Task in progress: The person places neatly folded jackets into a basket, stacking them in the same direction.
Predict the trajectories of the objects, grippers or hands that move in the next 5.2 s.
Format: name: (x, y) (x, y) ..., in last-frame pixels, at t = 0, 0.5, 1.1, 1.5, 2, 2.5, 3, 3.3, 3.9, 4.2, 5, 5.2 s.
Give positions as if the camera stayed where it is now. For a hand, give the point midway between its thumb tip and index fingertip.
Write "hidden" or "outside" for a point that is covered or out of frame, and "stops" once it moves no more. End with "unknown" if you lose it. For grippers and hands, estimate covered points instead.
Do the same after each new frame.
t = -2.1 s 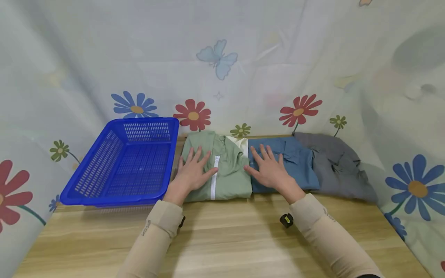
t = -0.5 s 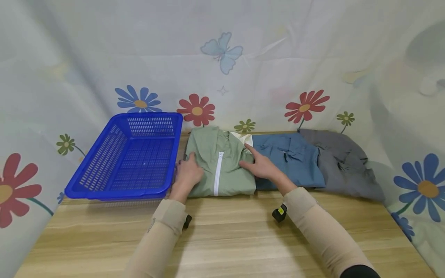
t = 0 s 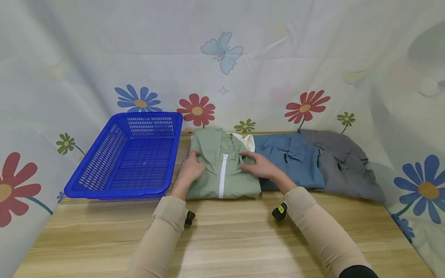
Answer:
green jacket with white zipper: (223, 166) (226, 169) (228, 168) (227, 160) (220, 151) (201, 138) (176, 137) (161, 142) (138, 152) (133, 157) (136, 159) (136, 159)
left hand: (196, 157) (198, 160) (199, 159) (197, 152) (188, 143) (170, 131) (149, 130) (136, 137) (117, 147) (112, 148) (140, 139) (148, 141)
right hand: (234, 158) (238, 163) (241, 159) (241, 152) (234, 142) (219, 129) (196, 128) (182, 132) (160, 140) (157, 142) (183, 140) (189, 143)

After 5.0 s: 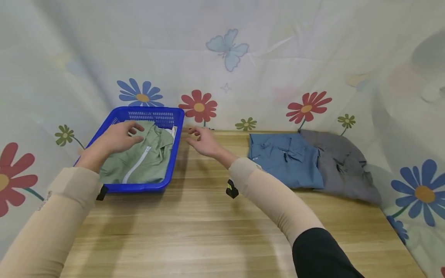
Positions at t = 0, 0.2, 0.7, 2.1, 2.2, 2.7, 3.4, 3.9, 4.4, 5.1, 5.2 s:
blue folded jacket: (285, 161) (285, 161) (285, 161) (267, 162) (263, 162) (253, 163) (254, 163) (251, 165) (250, 169) (246, 168) (246, 167)
left hand: (142, 134) (150, 136) (178, 146) (226, 164) (225, 162) (220, 158) (225, 157) (226, 157) (224, 162) (220, 160) (219, 159)
right hand: (185, 136) (191, 140) (221, 157) (263, 160) (259, 161) (255, 158) (269, 157) (266, 161) (265, 165) (262, 161) (261, 160)

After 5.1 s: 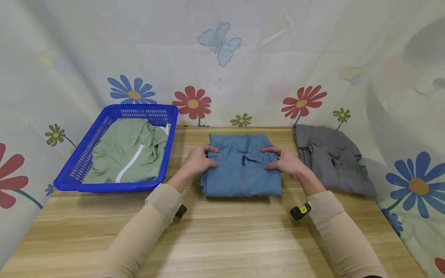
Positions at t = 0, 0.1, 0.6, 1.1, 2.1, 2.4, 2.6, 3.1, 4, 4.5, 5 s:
blue folded jacket: (241, 165) (240, 164) (230, 157) (208, 148) (158, 142) (143, 141) (135, 141) (127, 142) (128, 149) stops
left hand: (215, 157) (214, 156) (203, 149) (180, 139) (134, 132) (120, 133) (113, 132) (104, 131) (124, 130) (147, 135) (167, 143)
right hand: (257, 157) (256, 156) (248, 149) (230, 139) (184, 131) (170, 130) (164, 131) (158, 132) (185, 137) (202, 148) (215, 154)

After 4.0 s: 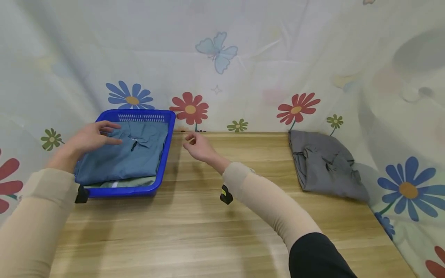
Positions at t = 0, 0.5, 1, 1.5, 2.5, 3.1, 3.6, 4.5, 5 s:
gray folded jacket: (327, 165) (327, 165) (327, 165) (327, 165) (327, 165) (323, 164) (318, 163) (297, 165) (282, 168)
left hand: (122, 134) (145, 139) (165, 147) (185, 158) (207, 181) (208, 186) (209, 186) (214, 182) (216, 177)
right hand: (182, 141) (199, 152) (212, 158) (235, 157) (305, 153) (321, 156) (315, 158) (294, 159) (282, 158)

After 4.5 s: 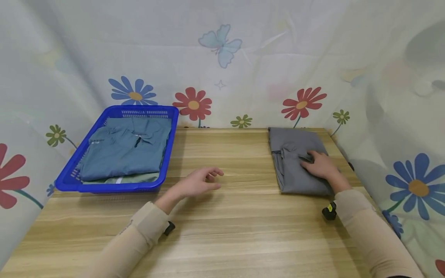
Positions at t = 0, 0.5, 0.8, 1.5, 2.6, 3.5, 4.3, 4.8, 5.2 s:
gray folded jacket: (302, 162) (287, 165) (278, 165) (259, 167) (251, 168) (249, 169) (246, 175) (244, 176) (241, 173)
left hand: (218, 179) (220, 174) (219, 169) (219, 163) (225, 155) (222, 159) (224, 160) (220, 162) (216, 159)
right hand: (299, 156) (286, 155) (278, 156) (262, 159) (268, 166) (263, 166) (261, 169) (259, 168) (256, 165)

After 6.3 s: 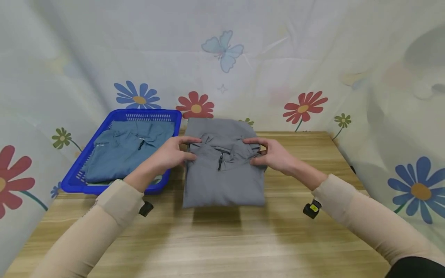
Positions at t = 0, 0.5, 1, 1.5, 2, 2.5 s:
gray folded jacket: (223, 162) (208, 157) (189, 149) (168, 141) (148, 139) (136, 140)
left hand: (196, 148) (181, 142) (164, 135) (145, 126) (127, 124) (116, 122)
right hand: (242, 152) (227, 144) (210, 136) (191, 129) (173, 129) (162, 130)

